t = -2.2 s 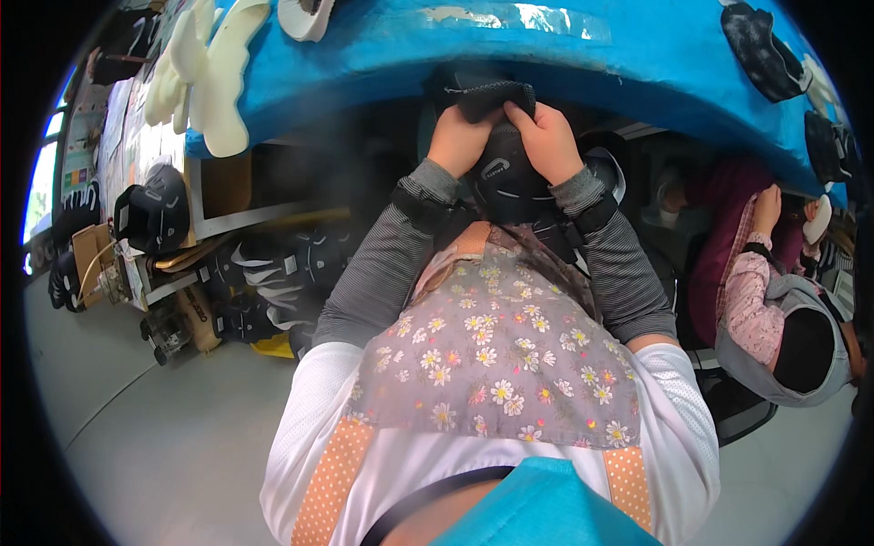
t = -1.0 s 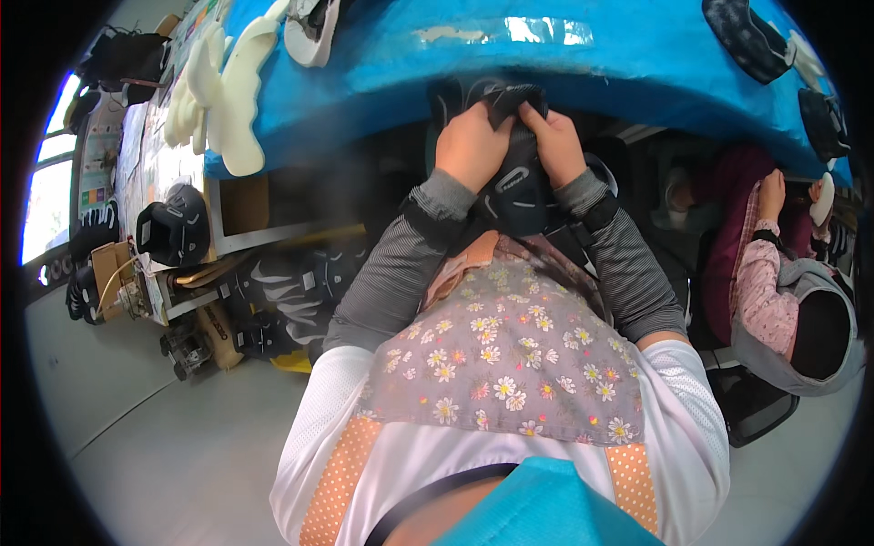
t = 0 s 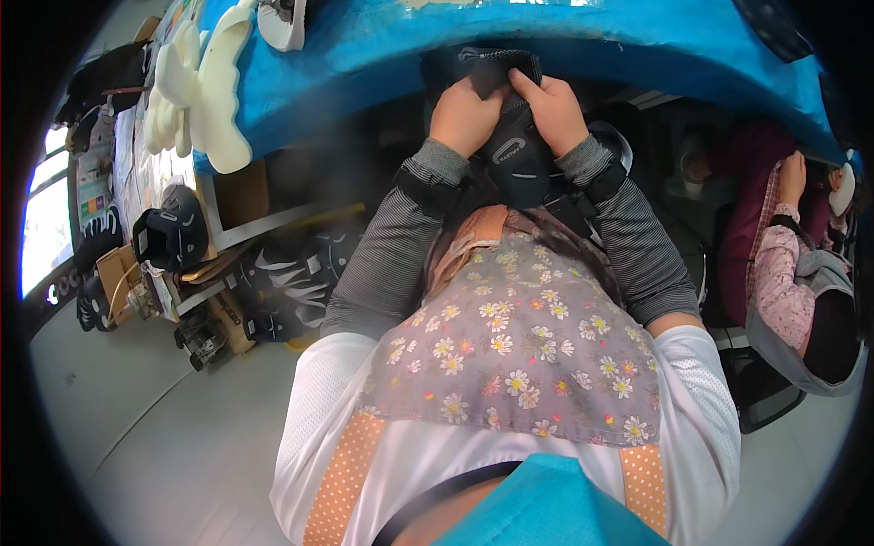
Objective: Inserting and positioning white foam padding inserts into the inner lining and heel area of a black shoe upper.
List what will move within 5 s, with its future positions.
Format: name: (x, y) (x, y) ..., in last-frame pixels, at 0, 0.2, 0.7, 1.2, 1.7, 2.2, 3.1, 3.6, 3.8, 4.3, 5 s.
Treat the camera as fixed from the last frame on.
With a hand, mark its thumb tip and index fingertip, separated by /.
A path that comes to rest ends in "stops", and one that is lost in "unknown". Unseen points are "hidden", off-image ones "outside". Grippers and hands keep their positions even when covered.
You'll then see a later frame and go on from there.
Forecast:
left hand: (506, 84)/(496, 80) (506, 85)/(494, 83) (505, 85)/(495, 78) (506, 86)/(500, 74) (507, 85)/(501, 76) (504, 86)/(503, 77) (504, 89)/(494, 83) (504, 85)/(489, 86) (511, 86)/(494, 79) (502, 88)/(493, 86) (462, 122)/(473, 98)
right hand: (514, 70)/(503, 90) (512, 71)/(508, 95) (513, 71)/(507, 91) (511, 69)/(509, 93) (511, 70)/(508, 92) (505, 71)/(511, 92) (512, 72)/(507, 94) (511, 71)/(508, 95) (517, 66)/(505, 84) (513, 64)/(526, 72) (549, 150)/(524, 136)

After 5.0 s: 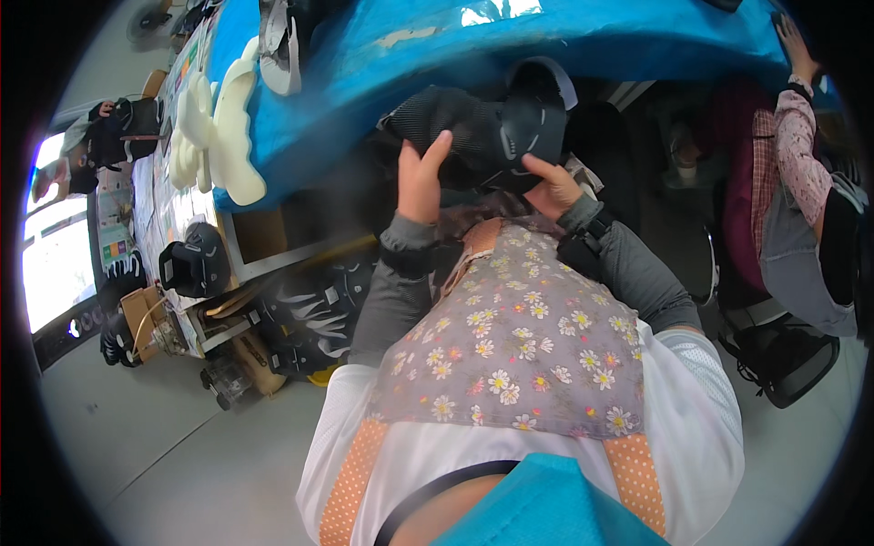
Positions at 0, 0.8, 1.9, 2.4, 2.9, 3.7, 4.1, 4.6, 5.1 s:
black shoe upper: (485, 127) (479, 135) (495, 136) (498, 145) (494, 137) (497, 139) stops
left hand: (443, 130)/(450, 110) (450, 169)/(437, 162) (479, 68)/(458, 80) (464, 89)/(456, 92) (466, 73)/(453, 85) (465, 75)/(453, 89) (457, 86)/(448, 94) (462, 78)/(451, 97) (465, 91)/(457, 98)

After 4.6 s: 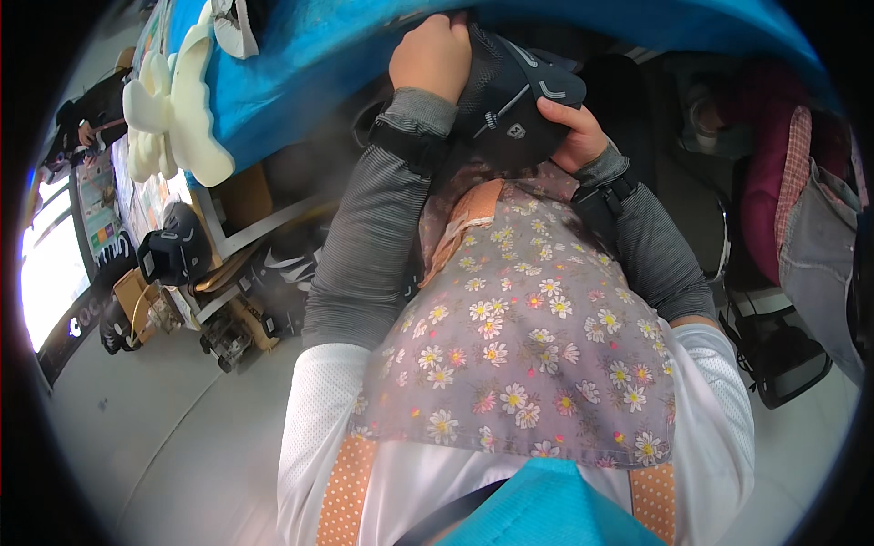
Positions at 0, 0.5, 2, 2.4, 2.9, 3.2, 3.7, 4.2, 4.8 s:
black shoe upper: (503, 93) (500, 97) (498, 94) (491, 86) (465, 87) (465, 98) (489, 76) (495, 83) (501, 88)
left hand: (456, 19)/(442, 40) (461, 31)/(450, 39) (451, 23)/(440, 38) (446, 16)/(437, 25) (379, 35)/(395, 59) (436, 90)/(425, 116) (444, 32)/(427, 39) (454, 18)/(440, 38) (460, 20)/(443, 36)
right hand: (542, 96)/(518, 83) (536, 92)/(518, 82) (535, 92)/(513, 80) (528, 107)/(508, 84) (525, 89)/(503, 81) (529, 86)/(502, 80) (539, 83)/(521, 66) (530, 81)/(513, 74) (539, 78)/(520, 74)

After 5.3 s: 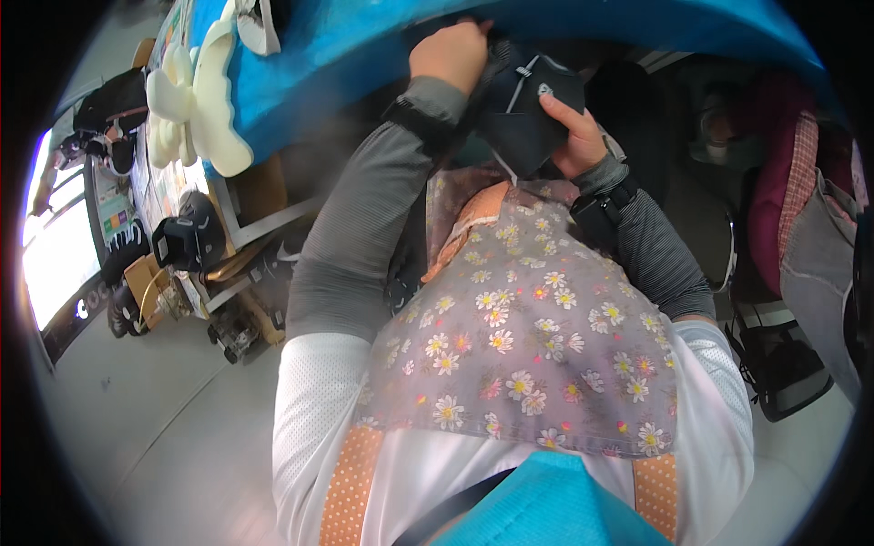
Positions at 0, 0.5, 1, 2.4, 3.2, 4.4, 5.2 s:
black shoe upper: (513, 96) (511, 98) (512, 94) (520, 102) (521, 105) (491, 97) (492, 103)
left hand: (487, 23)/(469, 38) (487, 26)/(469, 40) (492, 20)/(470, 35) (470, 41)/(471, 17) (484, 32)/(469, 39) (411, 45)/(423, 57) (453, 137)/(427, 134)
right hand: (544, 94)/(528, 82) (539, 106)/(527, 90) (537, 109)/(519, 97) (542, 105)/(528, 96) (561, 119)/(546, 121) (551, 94)/(537, 89) (543, 115)/(525, 105)

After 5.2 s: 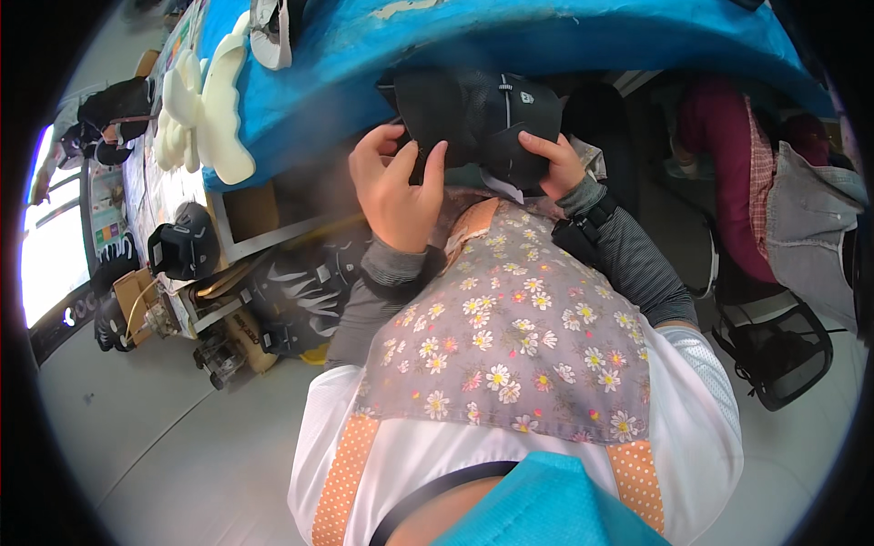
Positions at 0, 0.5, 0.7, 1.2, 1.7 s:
black shoe upper: (478, 120) (477, 119) (475, 121) (479, 110) (495, 113)
left hand: (444, 148)/(422, 146) (418, 174)/(413, 172) (408, 173)/(407, 170) (441, 127)/(428, 120) (476, 41)/(461, 46)
right hand: (524, 132)/(507, 124) (524, 129)/(511, 122) (525, 130)/(512, 122) (524, 131)/(509, 124) (546, 101)/(516, 106)

